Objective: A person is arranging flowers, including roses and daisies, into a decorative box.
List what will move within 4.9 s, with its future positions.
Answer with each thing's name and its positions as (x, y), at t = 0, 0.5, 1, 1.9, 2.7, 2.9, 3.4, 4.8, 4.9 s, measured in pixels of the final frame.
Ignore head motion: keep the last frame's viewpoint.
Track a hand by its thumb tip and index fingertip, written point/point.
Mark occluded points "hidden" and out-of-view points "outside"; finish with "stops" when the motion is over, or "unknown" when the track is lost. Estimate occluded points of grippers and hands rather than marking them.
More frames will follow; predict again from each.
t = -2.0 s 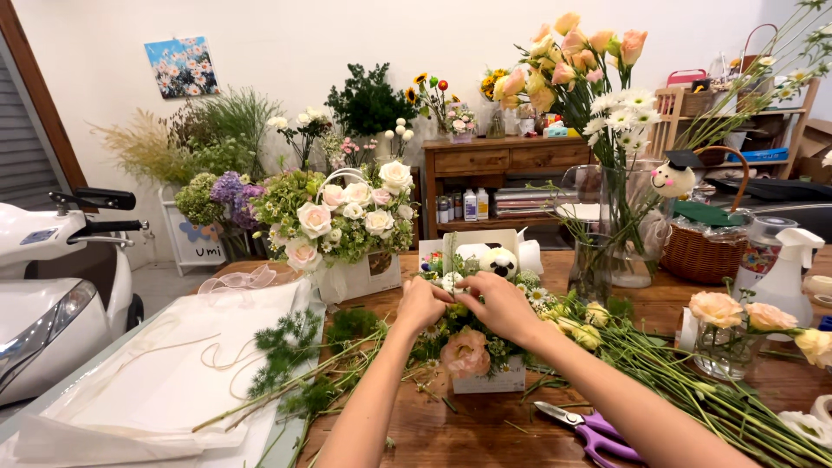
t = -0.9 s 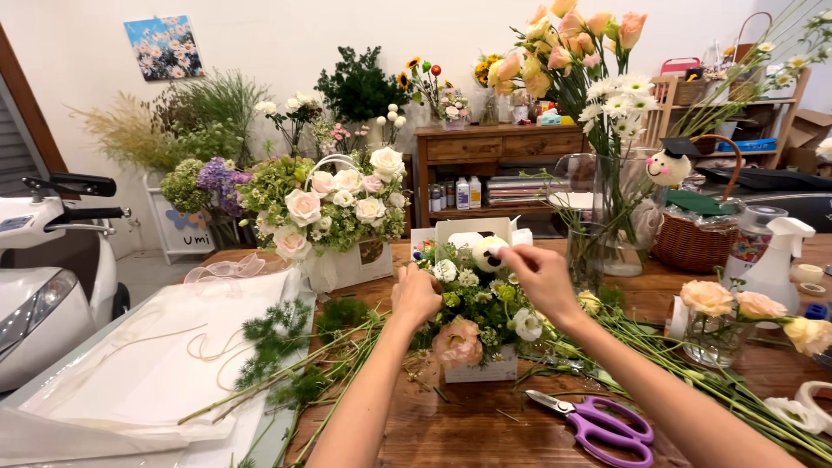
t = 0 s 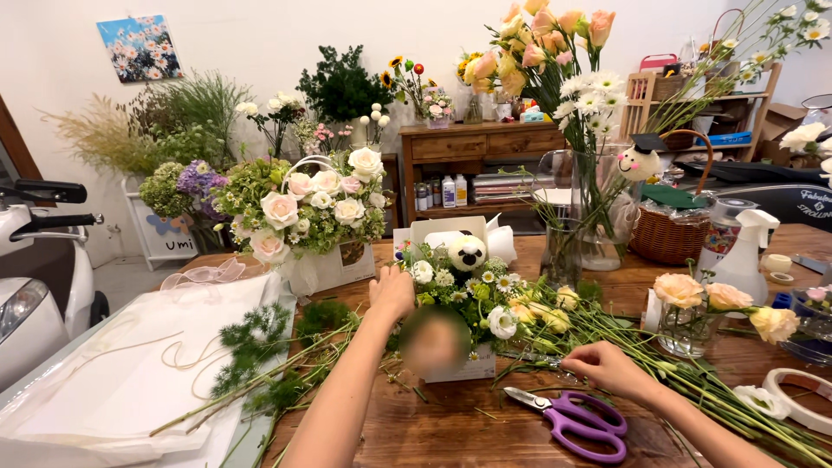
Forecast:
purple-handled scissors: (566, 416) (566, 416) (566, 416) (563, 389) (627, 376) (622, 389) (596, 426) stops
small white flower sprig: hidden hidden hidden (398, 253) (568, 296) (550, 289) (374, 235) (408, 292) (410, 291)
left hand: (403, 303)/(408, 292) (409, 304)/(408, 298) (419, 313)/(410, 303) (399, 241)/(399, 241) (570, 305)/(566, 304) (557, 296)/(556, 303) (377, 245)/(376, 250) (421, 310)/(407, 301) (420, 310)/(407, 302)
right hand: (560, 363)/(560, 377) (559, 368)/(562, 385) (546, 394)/(554, 403) (555, 403)/(554, 389) (624, 396)/(620, 360) (617, 400)/(622, 379) (598, 452)/(584, 401) stops

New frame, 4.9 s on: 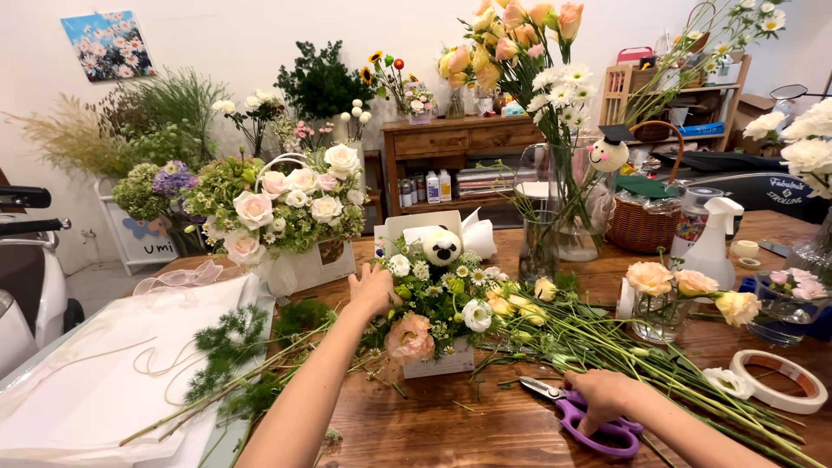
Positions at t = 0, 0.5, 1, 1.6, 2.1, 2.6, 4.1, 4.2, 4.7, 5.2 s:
left hand: (403, 305)/(390, 297) (404, 309)/(392, 298) (400, 306)/(392, 301) (399, 308)/(392, 299) (405, 312)/(394, 308) (402, 312)/(395, 306) (336, 286)/(354, 272) (340, 273)/(347, 265) (321, 265)/(324, 263) (369, 280)/(371, 277)

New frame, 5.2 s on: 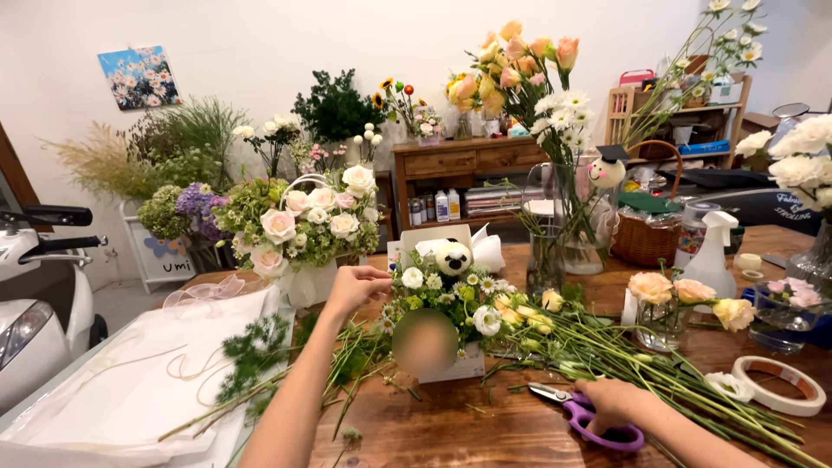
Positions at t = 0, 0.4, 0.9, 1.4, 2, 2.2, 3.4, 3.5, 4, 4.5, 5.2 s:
left hand: (392, 282)/(393, 280) (382, 272)/(385, 279) (369, 287)/(382, 280) (396, 281)/(398, 284) (419, 261)/(414, 264) (422, 270)/(416, 267) (395, 284)/(382, 292) (395, 284)/(383, 290) (392, 291)/(383, 298) (396, 308)/(387, 312) (386, 316)/(392, 313)

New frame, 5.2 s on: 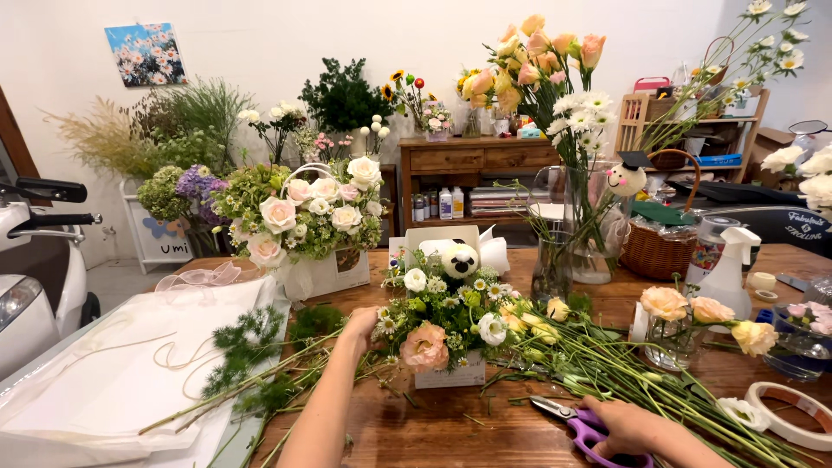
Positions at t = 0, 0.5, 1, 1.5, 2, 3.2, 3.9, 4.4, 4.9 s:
left hand: (385, 315)/(391, 312) (394, 288)/(397, 291) (395, 283)/(390, 277) (395, 282)/(389, 272) (399, 290)/(398, 275) (330, 295)/(339, 301) (376, 303)/(378, 293) (267, 239)/(267, 234) (338, 317)/(325, 306)

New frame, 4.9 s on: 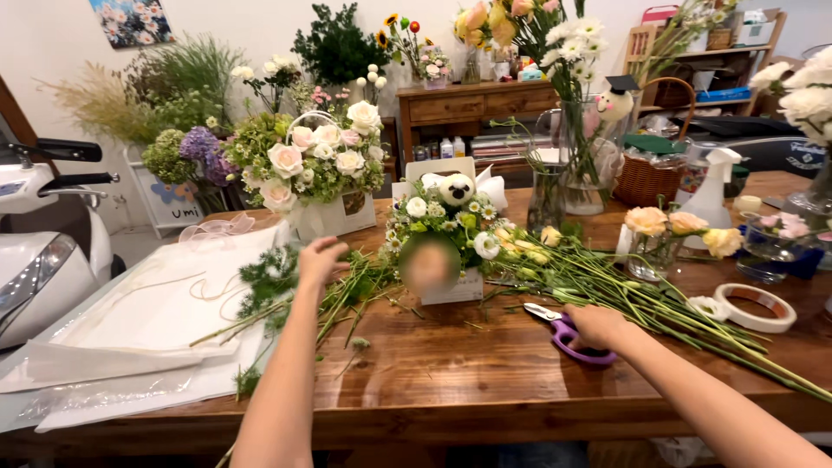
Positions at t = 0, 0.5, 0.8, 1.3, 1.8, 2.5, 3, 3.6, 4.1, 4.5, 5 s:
purple-handled scissors: (568, 331) (554, 330) (549, 332) (547, 330) (543, 329) (541, 327) (541, 327) (545, 328) (565, 333) stops
long green branching flower stem: hidden (680, 314) (680, 314) (680, 314) (680, 314) (680, 314) (680, 314) (680, 314) (680, 314) (666, 293) (638, 192)
left hand: (347, 246)/(335, 240) (410, 358)/(411, 310) (408, 331)/(417, 310) (409, 322)/(417, 305) (403, 317)/(414, 302) (399, 319)/(410, 303) (399, 320)/(410, 305) (402, 353)/(422, 311) (411, 384)/(419, 319) (393, 349)/(394, 315) (363, 244)/(356, 240)
right hand: (569, 348)/(565, 313) (553, 349)/(555, 316) (550, 353)/(552, 319) (548, 348)/(551, 315) (545, 347)/(547, 313) (544, 346)/(546, 313) (543, 347)/(546, 314) (547, 349)/(549, 318) (593, 282)/(593, 268) (635, 269)/(625, 258) (636, 193)/(638, 199)

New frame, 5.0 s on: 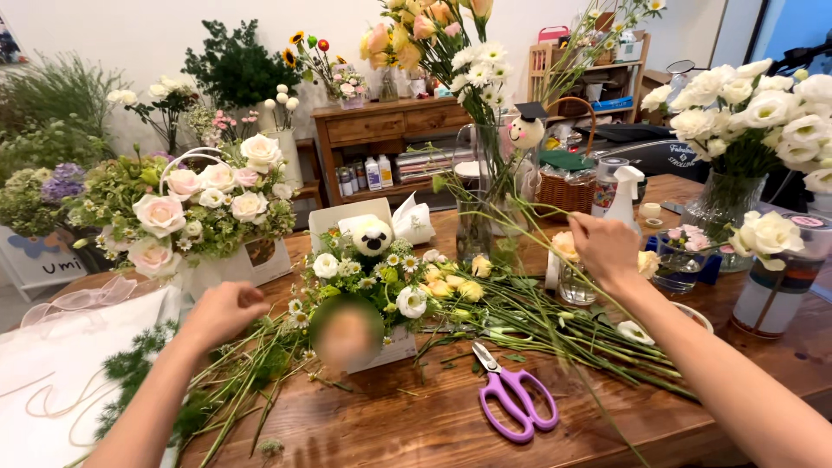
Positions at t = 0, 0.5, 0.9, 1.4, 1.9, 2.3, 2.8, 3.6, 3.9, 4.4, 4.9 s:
purple-handled scissors: (512, 393) (512, 393) (512, 393) (512, 393) (512, 393) (512, 393) (512, 393) (564, 323) (554, 323) (548, 328) (543, 352)
long green branching flower stem: (572, 227) (581, 260) (601, 230) (573, 295) (630, 302) (688, 319) stops
short lace flower sprig: hidden hidden hidden hidden hidden (472, 260) (506, 248) (488, 248) (489, 253) (506, 257) (414, 213)
left hand: (275, 311)/(267, 304) (492, 322)/(504, 309) (506, 334)/(508, 337) (499, 251)/(505, 255) (489, 248)/(496, 251) (518, 275)/(509, 272) (510, 277)/(512, 279) (496, 277)/(493, 274) (493, 282)/(490, 278) (497, 289)/(499, 286) (437, 217)/(437, 210)
right hand: (567, 222)/(568, 226) (546, 249)/(546, 251) (565, 221)/(559, 224) (529, 288)/(520, 286) (533, 319)/(536, 320) (538, 303)/(536, 301) (510, 373)/(512, 366) (555, 335)/(555, 306) (543, 334)/(549, 306) (540, 335)/(547, 311) (537, 354)/(539, 329)

